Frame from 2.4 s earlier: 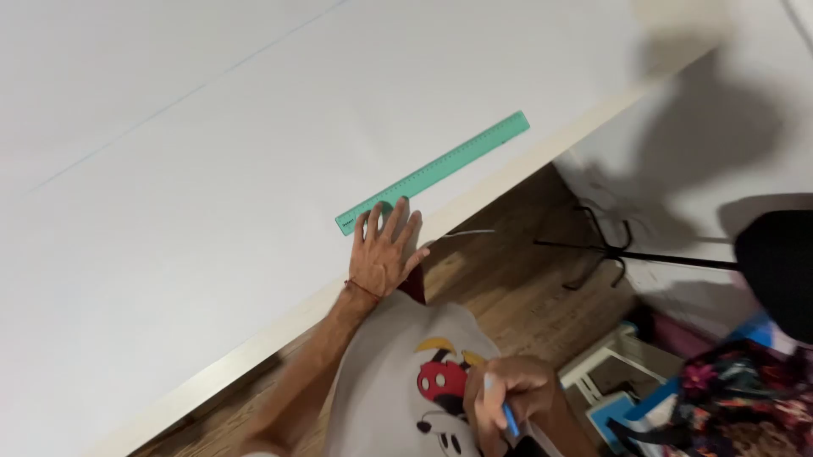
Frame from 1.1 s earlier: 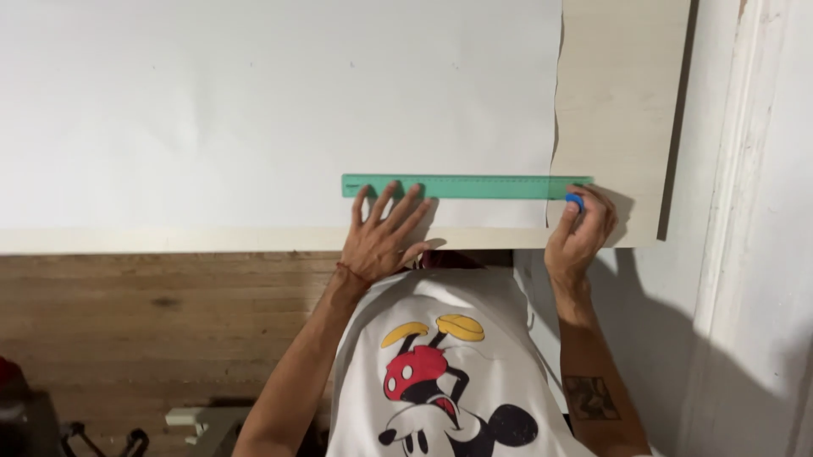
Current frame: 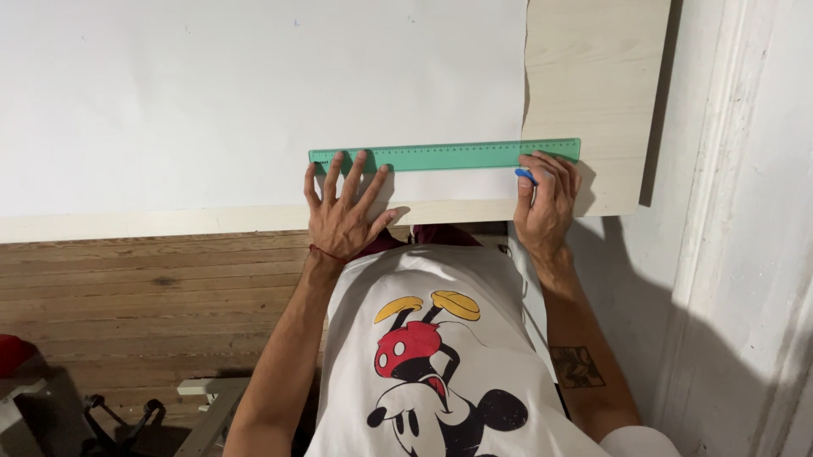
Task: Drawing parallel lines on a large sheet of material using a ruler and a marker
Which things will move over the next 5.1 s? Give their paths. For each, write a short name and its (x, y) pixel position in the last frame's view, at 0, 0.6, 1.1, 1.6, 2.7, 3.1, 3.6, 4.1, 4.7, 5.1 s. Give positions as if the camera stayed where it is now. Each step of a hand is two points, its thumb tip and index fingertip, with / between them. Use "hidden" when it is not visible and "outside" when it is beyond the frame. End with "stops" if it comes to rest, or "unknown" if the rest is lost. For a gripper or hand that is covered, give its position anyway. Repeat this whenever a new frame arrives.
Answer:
green plastic ruler: (445, 156) (438, 156) (442, 155) (431, 154) (426, 151) (425, 155) (417, 155) (403, 154) (401, 154) (389, 163)
blue tailor's chalk: (525, 175) (549, 134) (436, 141) (428, 137) (434, 131) (424, 106) (323, 138) (330, 131) (335, 128) (379, 108)
left hand: (400, 211)/(389, 167) (399, 205)/(390, 165) (396, 207)/(388, 167) (394, 203)/(384, 164) (393, 204)/(383, 161) (397, 209)/(384, 161) (395, 212)/(379, 163) (390, 209)/(375, 163) (390, 209)/(375, 165) (374, 228)/(355, 166)
right hand: (522, 180)/(523, 170) (549, 134)/(564, 119) (435, 146)/(432, 131) (427, 141)/(426, 130) (428, 138)/(431, 125) (422, 104)/(427, 92) (318, 146)/(317, 134) (328, 135)/(327, 125) (330, 133)/(331, 123) (377, 106)/(391, 115)

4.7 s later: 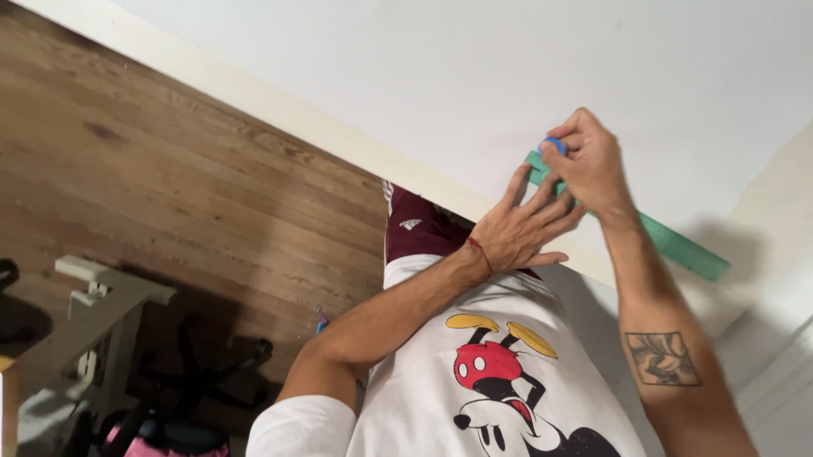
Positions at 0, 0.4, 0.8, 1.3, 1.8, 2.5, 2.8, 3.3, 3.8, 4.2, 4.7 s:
green plastic ruler: (628, 218) (609, 219) (493, 161) (467, 142) (466, 136) (466, 131) (464, 132) (453, 126) (446, 118) stops
blue tailor's chalk: (553, 147) (643, 169) (528, 217) (517, 212) (518, 214) (520, 212) (519, 212) (481, 97) (454, 102) (453, 104) (462, 103)
left hand: (572, 255)/(582, 208) (547, 265)/(562, 198) (423, 202)/(437, 139) (406, 176)/(411, 118) (409, 169)/(403, 115) (413, 161)/(400, 108) (412, 161)/(399, 110) (406, 156)/(395, 104) (401, 170)/(393, 102) (395, 179)/(395, 111) (395, 182)/(398, 104)
right hand: (545, 149)/(550, 139) (646, 168)/(649, 182) (520, 217)/(528, 211) (511, 216)/(521, 210) (514, 213)/(523, 206) (517, 214)/(524, 207) (516, 215)/(521, 208) (477, 96)/(483, 90) (446, 108)/(450, 99) (444, 106)/(448, 99) (454, 100)/(463, 93)

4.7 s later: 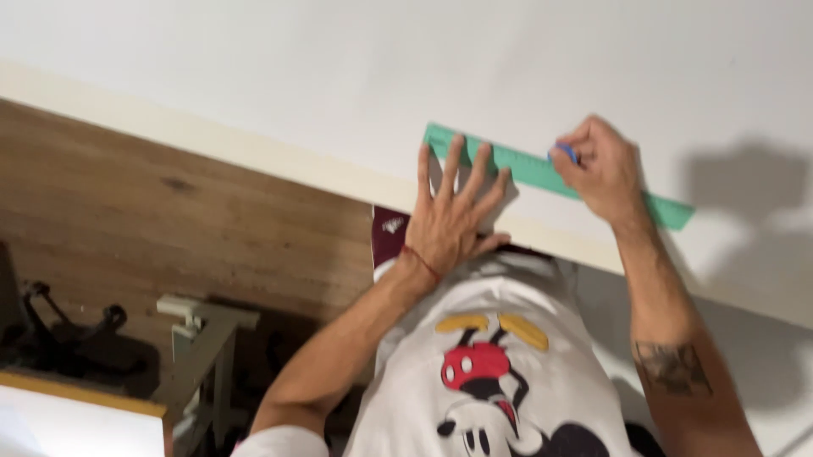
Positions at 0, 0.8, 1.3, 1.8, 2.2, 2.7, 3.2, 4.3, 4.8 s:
green plastic ruler: (558, 176) (559, 177) (558, 179) (557, 179) (559, 180) (562, 178) (569, 186) (350, 106) (345, 110)
blue tailor's chalk: (564, 152) (504, 124) (455, 116) (461, 114) (463, 109) (455, 108) (613, 167) (422, 178) (420, 181)
left hand: (509, 239)/(511, 171) (509, 238)/(509, 171) (499, 243)/(506, 176) (490, 249)/(504, 175) (490, 250)/(506, 174) (489, 249)/(505, 173) (500, 244)/(511, 172) (264, 164)/(270, 101) (270, 159)/(267, 103)
right hand: (556, 152)/(563, 142) (505, 112)/(513, 100) (445, 118)/(448, 110) (448, 116)/(453, 106) (446, 112)/(454, 104) (433, 112)/(445, 104) (605, 162)/(603, 168) (407, 174)/(425, 178) (403, 180)/(422, 180)

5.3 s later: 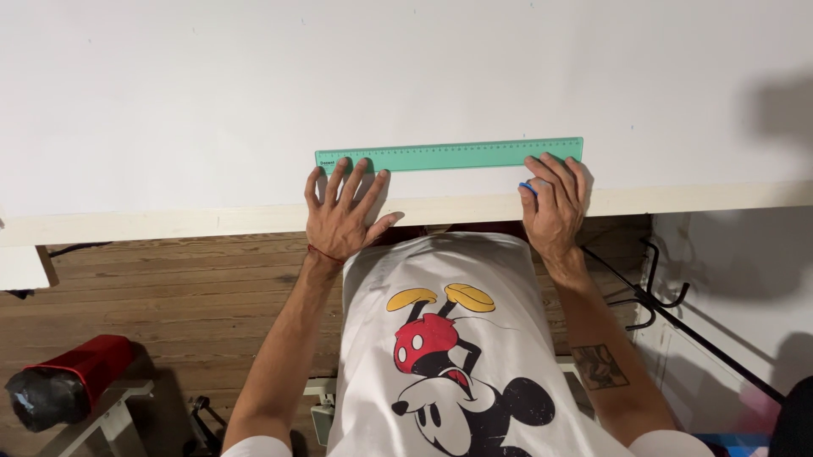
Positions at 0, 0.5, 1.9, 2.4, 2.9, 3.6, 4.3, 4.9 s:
green plastic ruler: (450, 156) (448, 156) (428, 152) (426, 155) (427, 153) (412, 158) (408, 159) (416, 159)
blue tailor's chalk: (527, 188) (548, 184) (432, 132) (434, 134) (435, 111) (319, 137) (325, 134) (319, 104)
left hand: (399, 214)/(389, 174) (398, 212)/(389, 173) (393, 208)/(377, 166) (394, 210)/(378, 167) (394, 209)/(378, 166) (390, 219)/(371, 169) (395, 225)/(368, 170) (398, 226)/(375, 169)
right hand: (516, 190)/(528, 186) (541, 185)/(546, 180) (431, 136)/(434, 132) (431, 139)/(434, 134) (432, 113)/(441, 108) (314, 142)/(318, 134) (322, 135)/(325, 130) (318, 102)/(322, 93)

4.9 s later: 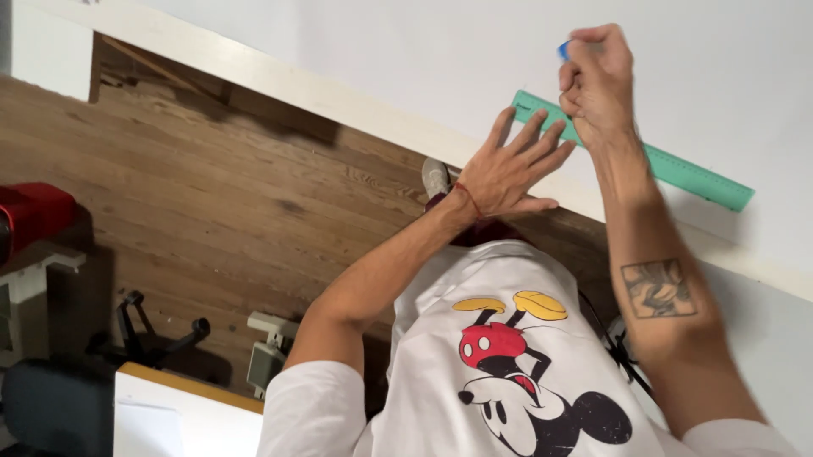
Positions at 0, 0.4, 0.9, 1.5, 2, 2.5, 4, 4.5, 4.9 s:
green plastic ruler: (631, 151) (600, 148) (477, 100) (454, 85) (452, 80) (451, 77) (436, 56) (425, 51) (422, 49)
blue tailor's chalk: (565, 51) (687, 175) (572, 164) (546, 154) (545, 149) (544, 146) (437, 43) (447, 53) (448, 50)
left hand: (561, 208)/(571, 142) (528, 203)/(537, 132) (398, 152)/(407, 85) (391, 129)/(380, 62) (393, 131)/(382, 60) (394, 128)/(383, 59) (385, 110)/(375, 46) (379, 104)/(372, 42) (378, 103)/(372, 43)
right hand: (569, 48)/(577, 40) (694, 175)/(680, 172) (564, 159)/(571, 154) (540, 151)/(548, 152) (541, 148)/(548, 149) (540, 146)/(547, 147) (433, 44)/(439, 34) (442, 56)/(445, 47) (440, 53)/(444, 45)

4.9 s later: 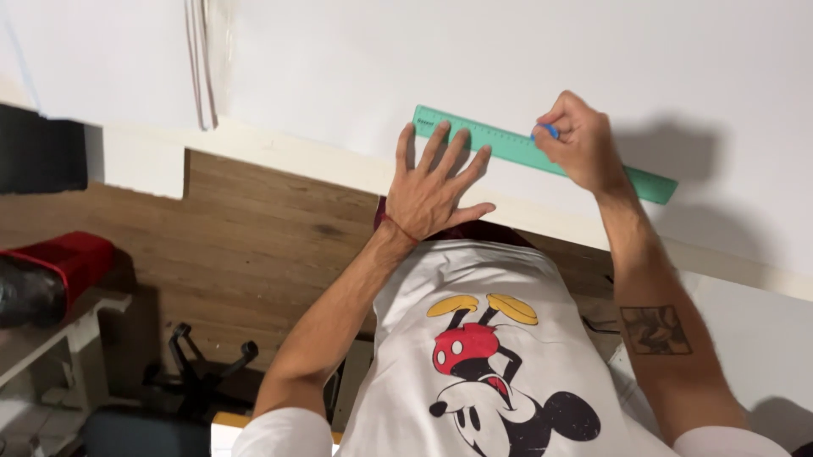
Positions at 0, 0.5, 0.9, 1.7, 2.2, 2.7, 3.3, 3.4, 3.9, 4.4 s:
green plastic ruler: (544, 155) (545, 155) (544, 157) (536, 151) (534, 149) (541, 152) (450, 141) (447, 138) (453, 134) (462, 134)
blue tailor's chalk: (546, 132) (552, 122) (474, 97) (445, 103) (457, 102) (514, 54) (523, 187) (520, 187) (519, 185) (527, 181)
left hand: (497, 203)/(491, 150) (496, 209)/(490, 150) (489, 233)/(486, 153) (450, 253)/(473, 178) (447, 254)/(471, 178) (456, 242)/(479, 168) (384, 201)/(378, 136) (381, 198)/(375, 132) (382, 193)/(377, 130) (383, 189)/(378, 125)
right hand: (538, 134)/(542, 127) (546, 116)/(550, 112) (468, 98)/(479, 79) (441, 104)/(445, 94) (453, 102)/(457, 93) (509, 68)/(522, 43) (513, 188)/(518, 179) (510, 186)/(515, 180) (509, 187)/(519, 180) (518, 184)/(525, 179)

